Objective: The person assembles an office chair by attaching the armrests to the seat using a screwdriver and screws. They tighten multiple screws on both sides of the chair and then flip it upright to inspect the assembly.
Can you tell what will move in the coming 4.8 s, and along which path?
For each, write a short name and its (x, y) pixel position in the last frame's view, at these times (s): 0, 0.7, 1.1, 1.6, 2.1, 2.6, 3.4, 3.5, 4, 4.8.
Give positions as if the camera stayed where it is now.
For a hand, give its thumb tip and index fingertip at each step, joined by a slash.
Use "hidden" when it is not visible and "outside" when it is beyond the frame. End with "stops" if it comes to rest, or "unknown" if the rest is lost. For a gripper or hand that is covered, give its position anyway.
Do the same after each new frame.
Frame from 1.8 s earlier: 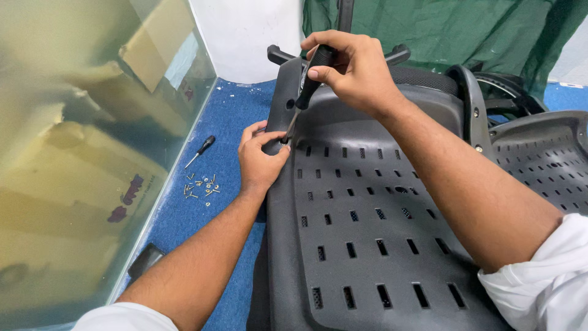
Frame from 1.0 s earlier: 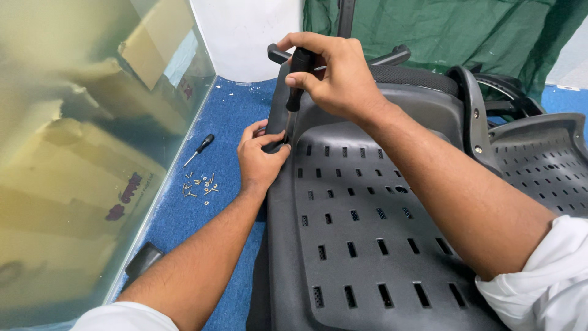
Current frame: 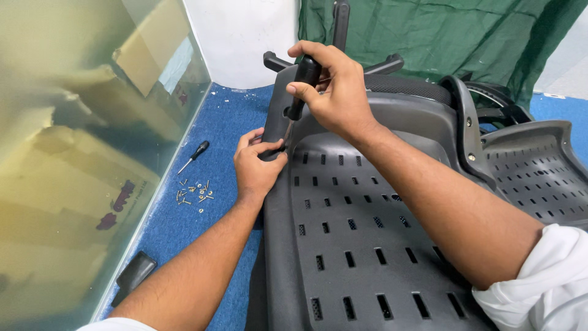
large black-handled screwdriver: (298, 102) (299, 101) (294, 99) (288, 100) (301, 99) (292, 100) (293, 97) (292, 96) (290, 99) (286, 98)
right hand: (289, 89)/(291, 52) (290, 81)/(296, 49) (299, 83)/(290, 33) (290, 77)/(276, 43) (294, 73)/(300, 46) (280, 81)/(277, 47) (282, 83)/(282, 44) (287, 82)/(285, 40) (275, 83)/(276, 47) (277, 82)/(263, 33)

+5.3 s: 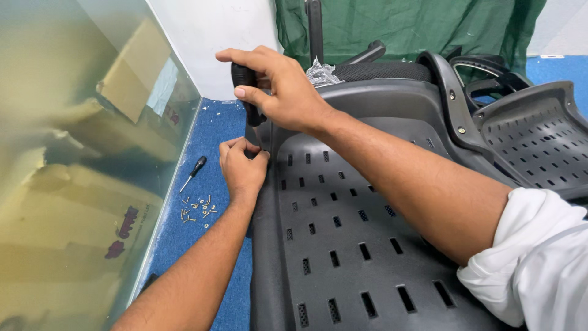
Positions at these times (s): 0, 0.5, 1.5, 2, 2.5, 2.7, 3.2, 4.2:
right hand: (240, 93)/(221, 57) (238, 89)/(226, 57) (248, 92)/(224, 46) (246, 86)/(240, 57) (247, 100)/(232, 64) (247, 93)/(239, 59) (240, 86)/(235, 54) (247, 93)/(222, 53)

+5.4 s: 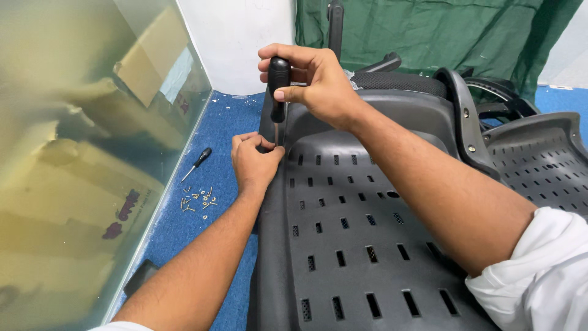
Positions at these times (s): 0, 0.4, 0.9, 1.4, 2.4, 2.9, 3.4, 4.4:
large black-handled screwdriver: (277, 103) (278, 100) (280, 97) (282, 97) hidden hidden (481, 102) (487, 104)
left hand: (280, 150)/(271, 151) (280, 150)/(271, 150) (278, 149)/(269, 148) (278, 149)/(267, 149) (252, 167)/(229, 140) (416, 153)/(420, 137) (438, 153)/(440, 142) (440, 153)/(444, 141)
right hand: (280, 98)/(263, 56) (272, 91)/(267, 46) (273, 82)/(270, 39) (271, 80)/(273, 37) unknown

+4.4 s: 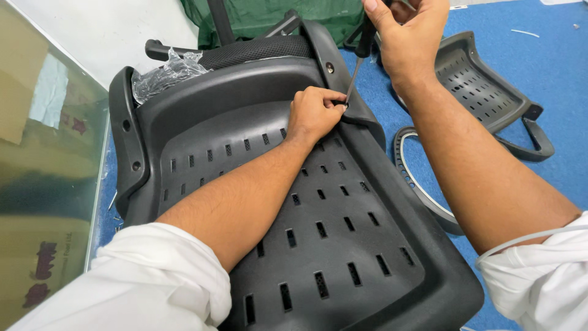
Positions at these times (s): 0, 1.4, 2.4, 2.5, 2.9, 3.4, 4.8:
large black-handled screwdriver: (364, 46) (397, 51) (373, 37) (376, 37) (372, 39) (370, 38) (362, 37)
right hand: (369, 4)/outside (417, 24)/outside (378, 8)/outside (381, 8)/outside (367, 19)/outside (361, 19)/outside (364, 9)/outside

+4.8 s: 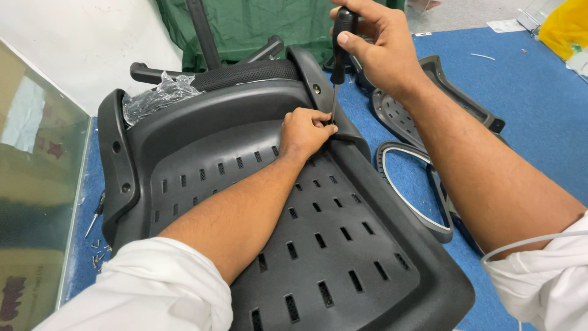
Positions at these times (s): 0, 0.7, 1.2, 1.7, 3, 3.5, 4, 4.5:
large black-handled screwdriver: (340, 65) (353, 64) stops
right hand: (340, 41)/(338, 3) (351, 34)/(364, 0) (345, 41)/outside (351, 35)/outside (358, 25)/outside (363, 29)/outside (357, 27)/outside (359, 31)/(352, 2)

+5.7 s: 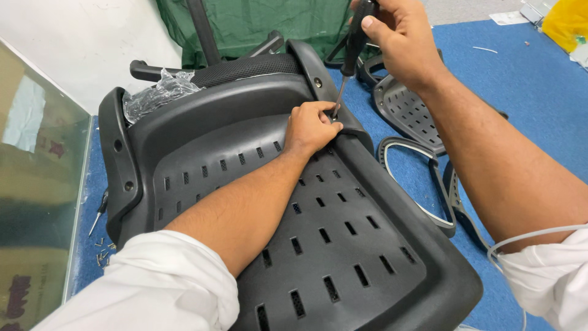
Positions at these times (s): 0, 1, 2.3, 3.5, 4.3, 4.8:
left hand: (340, 126)/(335, 104) (342, 125)/(337, 101) (336, 114)/(335, 104) stops
right hand: (367, 26)/(358, 13) (337, 22)/outside (356, 26)/outside (349, 20)/outside (338, 35)/outside (352, 41)/outside

